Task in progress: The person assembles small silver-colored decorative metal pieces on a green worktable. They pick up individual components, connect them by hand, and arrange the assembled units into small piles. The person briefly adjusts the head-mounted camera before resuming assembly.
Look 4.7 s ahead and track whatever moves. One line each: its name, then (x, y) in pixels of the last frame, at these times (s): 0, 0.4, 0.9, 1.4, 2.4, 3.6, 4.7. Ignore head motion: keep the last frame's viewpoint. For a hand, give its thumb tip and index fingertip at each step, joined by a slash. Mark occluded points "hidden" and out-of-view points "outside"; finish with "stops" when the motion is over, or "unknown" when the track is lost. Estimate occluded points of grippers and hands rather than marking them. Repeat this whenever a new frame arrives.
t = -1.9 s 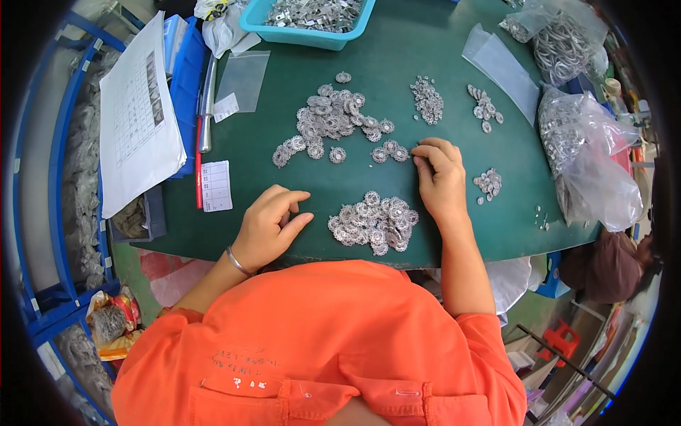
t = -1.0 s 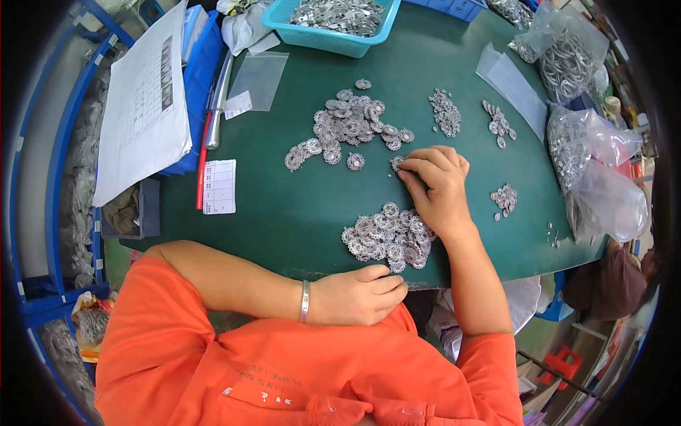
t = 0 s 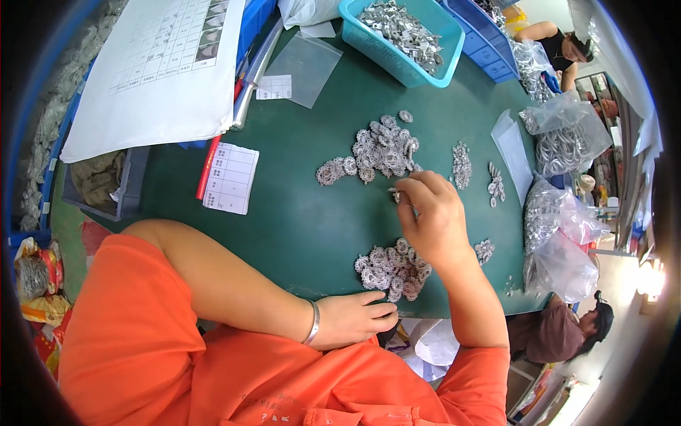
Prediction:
round silver filigree piece: (405, 116) (405, 116) (408, 117) (443, 190) (445, 216) (450, 218) (449, 222)
left hand: (360, 337)/(371, 324) (361, 336)/(370, 326) (349, 334)/(373, 326) (351, 334)/(371, 327) (349, 323)/(377, 323) (346, 322)/(373, 321) (344, 321)/(377, 321)
right hand: (404, 198)/(400, 184) (409, 176)/(409, 163) (413, 126)/(412, 113) (440, 199)/(446, 185) (439, 228)/(446, 211) (451, 223)/(452, 215) (438, 233)/(455, 224)

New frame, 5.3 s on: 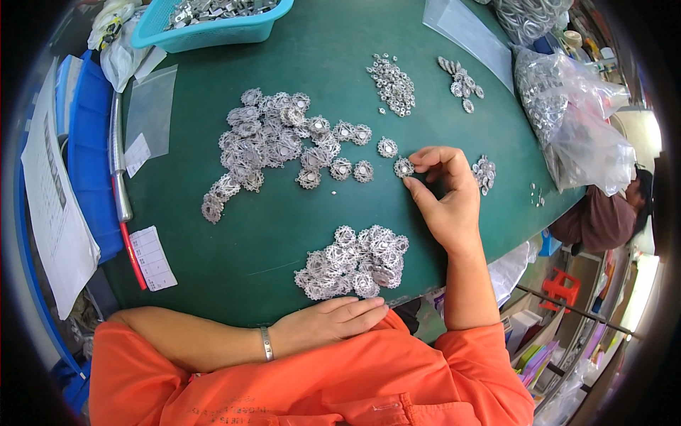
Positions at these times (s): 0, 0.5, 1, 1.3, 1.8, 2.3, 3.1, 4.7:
round silver filigree piece: (403, 167) (404, 167) (404, 167) (404, 167) (404, 167) (404, 167) (401, 181) (396, 180)
round silver filigree piece: (387, 148) (387, 148) (392, 151) (405, 145) (424, 140) (466, 106) hidden hidden
right hand: (407, 180)/(422, 160) (398, 162)/(414, 139) (400, 163)/(421, 141) (417, 157)/(417, 148) (427, 134)/(431, 125) (466, 114)/(464, 108) (399, 191)/(419, 166) (405, 191)/(416, 167)

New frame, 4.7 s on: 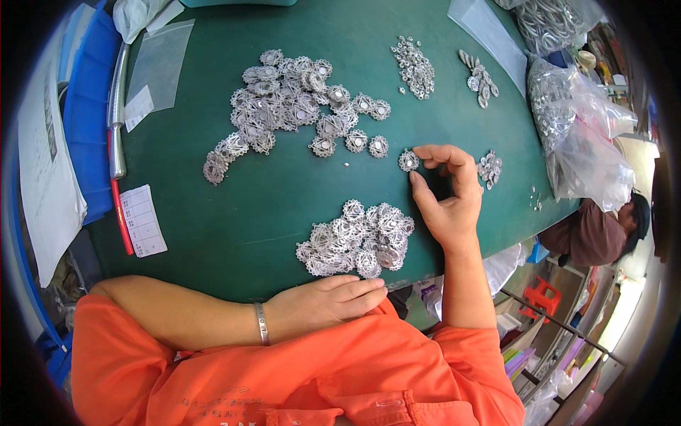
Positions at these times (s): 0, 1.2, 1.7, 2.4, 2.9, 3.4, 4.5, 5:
left hand: (344, 305)/(380, 291) (372, 302)/(395, 283) (354, 296)/(382, 283) (343, 297)/(382, 285) (338, 289)/(381, 281) (345, 296)/(383, 281) (388, 162)/(399, 141) (390, 160)/(396, 146)
right hand: (413, 175)/(428, 151) (131, 149)/(125, 129) (130, 136)/(133, 122) (133, 133)/(139, 131) (128, 124)/(133, 118) (130, 116)/(128, 112) (434, 169)/(435, 164) (421, 165)/(423, 163)

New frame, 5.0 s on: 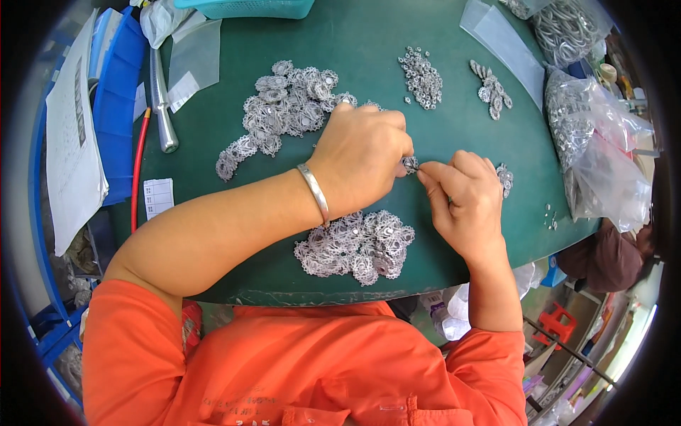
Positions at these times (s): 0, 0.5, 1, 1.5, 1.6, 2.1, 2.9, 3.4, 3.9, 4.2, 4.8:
right hand: (425, 175)/(428, 172) (424, 175)/(427, 177) (422, 176)/(425, 178) (423, 177)/(434, 189) (424, 177)/(436, 192) (427, 177)/(433, 185) (425, 181)/(431, 187) (419, 179)/(424, 185) stops

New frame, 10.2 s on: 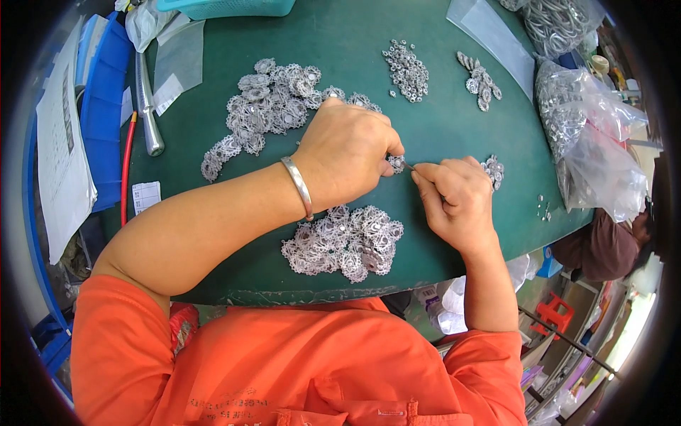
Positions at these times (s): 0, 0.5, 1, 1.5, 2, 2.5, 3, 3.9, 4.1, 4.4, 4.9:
thin metal pin tool: (409, 167) (407, 166) (407, 170) (408, 168) (457, 133) (159, 107) hidden hidden hidden hidden hidden
red pencil: (126, 169) (126, 169) (126, 169) (126, 169) (126, 169) (126, 169) (129, 195) (126, 175) stops
white printed grid card: (146, 197) (146, 197) (146, 197) (146, 197) (146, 197) (146, 197) (143, 183) (140, 190) stops
left hand: (385, 168)/(393, 152) (387, 168)/(393, 152) (387, 169)/(393, 153) (387, 168)/(395, 152) (381, 152)/(398, 136) (233, 231)/(231, 216) (175, 207)/(171, 197) (365, 317)/(360, 314) (360, 320)/(355, 318) (359, 322)/(356, 320) (358, 324)/(361, 319)
right hand: (419, 175)/(423, 175) (416, 179)/(419, 179) (415, 178)/(419, 180) (416, 177)/(420, 177) (460, 145)/(457, 147) (172, 111)/(176, 106) (176, 108)/(171, 102) (417, 177)/(443, 132) (413, 183)/(442, 134) stops

